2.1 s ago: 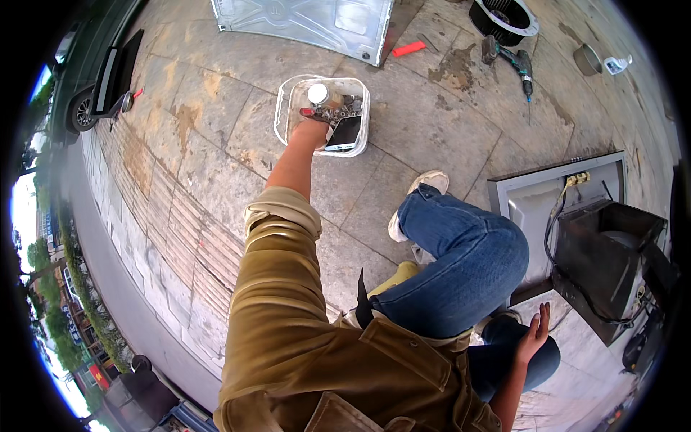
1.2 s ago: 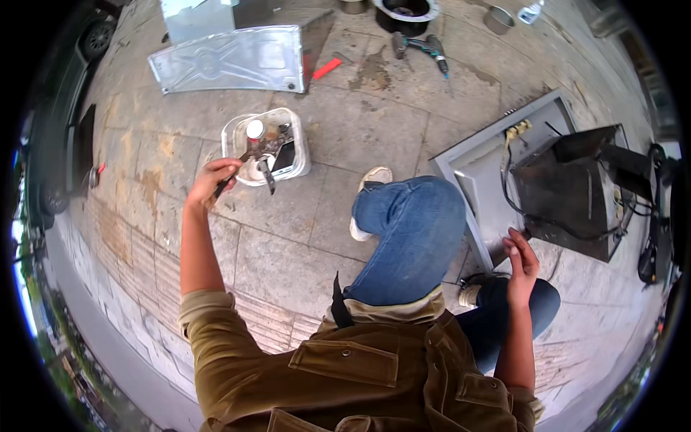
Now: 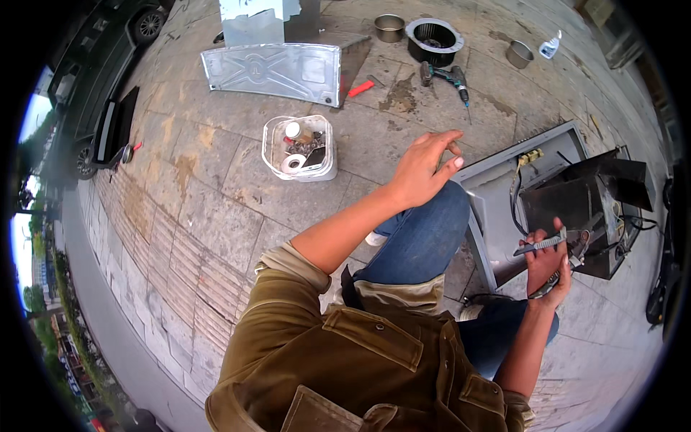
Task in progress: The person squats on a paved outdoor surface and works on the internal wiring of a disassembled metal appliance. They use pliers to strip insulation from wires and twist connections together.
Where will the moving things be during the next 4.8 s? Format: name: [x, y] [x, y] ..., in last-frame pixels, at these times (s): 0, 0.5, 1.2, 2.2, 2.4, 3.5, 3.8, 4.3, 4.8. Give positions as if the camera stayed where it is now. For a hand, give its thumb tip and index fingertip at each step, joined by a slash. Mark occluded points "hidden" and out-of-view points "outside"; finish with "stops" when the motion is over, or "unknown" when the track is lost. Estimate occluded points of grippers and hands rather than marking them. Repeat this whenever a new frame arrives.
wire stripper pliers: [561, 255] [553, 264] [529, 267] [551, 301] [553, 303] [584, 298] [582, 292] [585, 270] [594, 270]
clear labeled plastic jar: [295, 135] [295, 135] [295, 141] [543, 299] [541, 286] [578, 278] [570, 272] [559, 254] [567, 253]
round silver jar lid: [293, 129] [293, 129] [289, 137] [567, 303] [554, 271] [593, 265] [579, 249] [563, 222] [567, 217]
left hand: [459, 163]/[459, 133] [275, 145]/[259, 142] [292, 144]/[283, 130] [551, 308]/[572, 284] [556, 280]/[553, 252] [576, 275]/[601, 262] [581, 255]/[577, 247] [554, 204]/[564, 228] [558, 201]/[571, 224]
right hand: [569, 257]/[555, 220] [550, 266]/[546, 256] [514, 274]/[516, 272] [542, 313]/[533, 291] [547, 307]/[539, 291] [576, 296]/[577, 287] [573, 290]/[574, 282] [571, 278]/[581, 272] [580, 275]/[593, 269]

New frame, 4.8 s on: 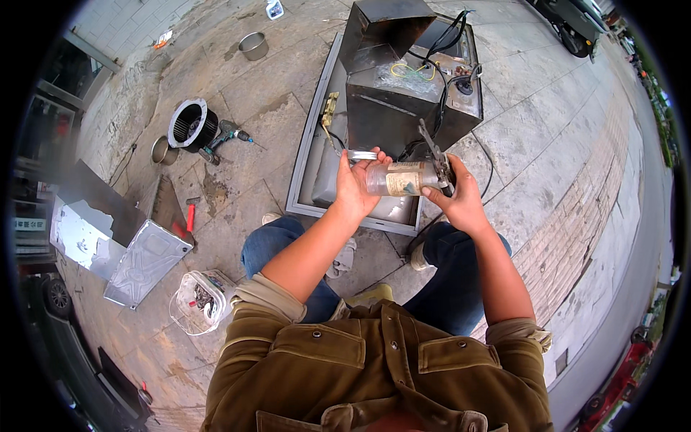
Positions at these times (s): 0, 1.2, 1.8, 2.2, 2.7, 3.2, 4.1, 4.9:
wire stripper pliers: [439, 162] [488, 165] [491, 165] [483, 165] [461, 174] [438, 184] [413, 186] [423, 186]
clear labeled plastic jar: [399, 179] [462, 154] [463, 154] [448, 159] [421, 172] [406, 179] hidden [206, 315]
round silver jar lid: [363, 156] [364, 51] [388, 55] [437, 138] [383, 158] [376, 164] hidden [195, 319]
handful of small white wire connectors: hidden [381, 71] [404, 63] [435, 67] hidden hidden hidden hidden
left hand: [344, 152]/[377, 151] [338, 50]/[375, 47] [370, 41]/[385, 47] [447, 156]/[448, 121] [398, 156]/[395, 134] [387, 147]/[374, 147] [178, 291]/[164, 286] [196, 325]/[189, 319]
right hand: [424, 189]/[439, 160] [487, 179]/[461, 161] [488, 178]/[463, 161] [475, 178]/[457, 162] [434, 193]/[450, 163] [411, 203]/[431, 171] [400, 208]/[395, 192] [410, 201]/[412, 189]

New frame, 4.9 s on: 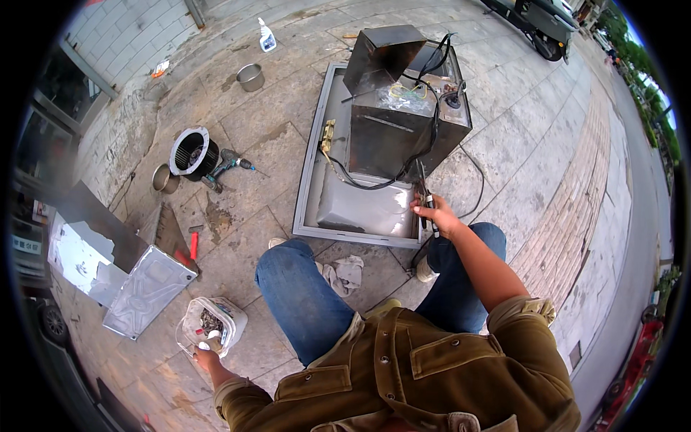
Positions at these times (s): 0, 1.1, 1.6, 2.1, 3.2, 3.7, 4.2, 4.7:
wire stripper pliers: [424, 194] [470, 137] [470, 135] [464, 127] [456, 115] [454, 112] [460, 113] [470, 113]
black cable bundle with colored wire ends: [436, 57] [436, 57] [436, 57] [436, 57] [436, 57] [436, 57] [433, 60] [434, 97]
left hand: [204, 351]/[196, 346] [416, 93]/[406, 84] [415, 89]/[405, 88] [411, 83]/[400, 87] [403, 105]/[398, 101] [420, 83]/[424, 73] [432, 70]/[421, 59] [427, 94]/[434, 88]
right hand: [415, 209]/[415, 199] [455, 139]/[454, 133] [456, 138]/[457, 132] [449, 130]/[450, 125] [443, 121]/[439, 114] [441, 120]/[437, 114] [445, 120]/[443, 113] [454, 117]/[453, 109]

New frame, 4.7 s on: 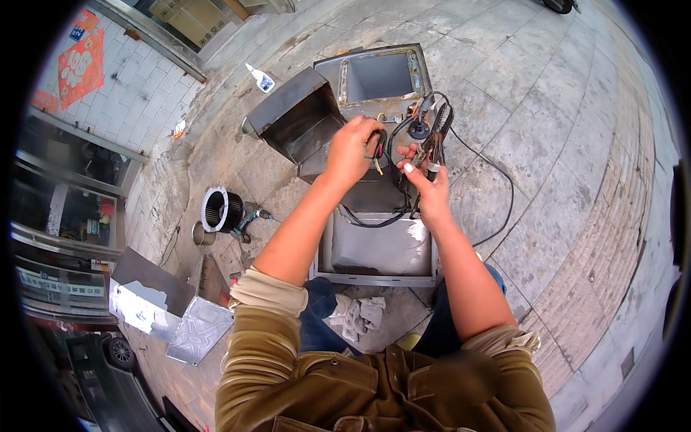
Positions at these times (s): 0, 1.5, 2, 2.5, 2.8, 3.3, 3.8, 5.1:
wire stripper pliers: [432, 146] [415, 152] [415, 153] [404, 174] [413, 167] [418, 178] [379, 180] [401, 177]
black cable bundle with colored wire ends: [378, 140] [360, 150] [356, 156] [364, 158] [365, 155] [363, 152] [361, 150] [368, 146]
left hand: [374, 137]/[379, 126] [351, 178]/[361, 170] [348, 196]/[358, 189] [368, 194]/[372, 183] [372, 189]/[374, 180] [374, 196]/[374, 186] [354, 182]/[356, 179] [376, 191]/[379, 180]
right hand: [404, 164]/[410, 147] [391, 177]/[395, 163] [392, 182]/[397, 165] [381, 196]/[388, 173] [386, 191]/[392, 174] [386, 196]/[392, 171] [368, 192]/[380, 165] [390, 188]/[394, 166]

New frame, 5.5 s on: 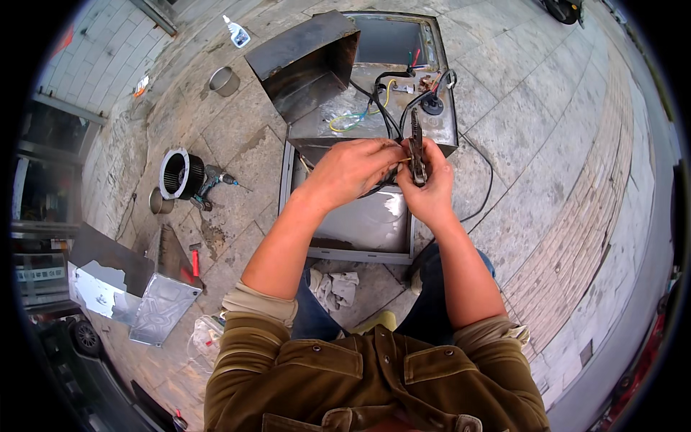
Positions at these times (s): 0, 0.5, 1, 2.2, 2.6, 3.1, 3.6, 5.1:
wire stripper pliers: [417, 154] [419, 154] [398, 152] [410, 151] [411, 151] [516, 163] [436, 139] [435, 110]
black cable bundle with colored wire ends: [387, 121] [385, 120] [379, 105] [387, 106] [389, 102] [388, 107] [377, 106] [396, 106]
left hand: [389, 169]/[399, 155] [385, 164]/[391, 155] [367, 130]/[376, 124] [364, 118]/[403, 122] [362, 117]/[395, 123] [379, 138]/[380, 128] [358, 121]/[369, 122] [345, 111]/[351, 115]
right hand: [402, 166]/[408, 142] [403, 166]/[409, 142] [409, 175]/[430, 128] [417, 174]/[445, 134] [418, 178]/[438, 146] [504, 152]/[494, 145] [427, 155]/[459, 114] [423, 104]/[417, 118]

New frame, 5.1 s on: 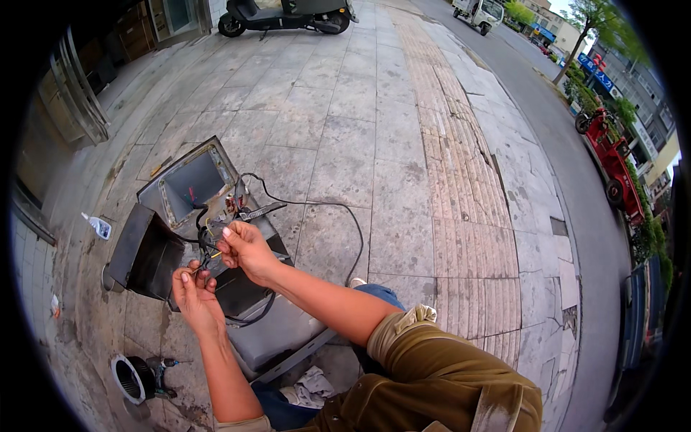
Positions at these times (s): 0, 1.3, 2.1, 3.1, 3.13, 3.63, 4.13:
wire stripper pliers: [246, 219] [246, 219] [246, 219] [247, 229] [246, 226] [259, 247] [230, 249]
thin yellow-green wire: [199, 234] [199, 234] [200, 238] [207, 246] [206, 248] [203, 252] [211, 253]
left hand: [183, 273]/[188, 272] [192, 274]/[197, 271] [221, 271]/[192, 253] [208, 261]/[206, 258] [208, 261]/[206, 258] [198, 261]/[201, 258] [208, 263]/[206, 256]
right hand: [222, 230]/[227, 242] [212, 273]/[205, 258] [206, 257]/[205, 257] [259, 251]/[256, 205] [260, 250]/[256, 204] [279, 269]/[269, 230] [241, 262]/[231, 218]

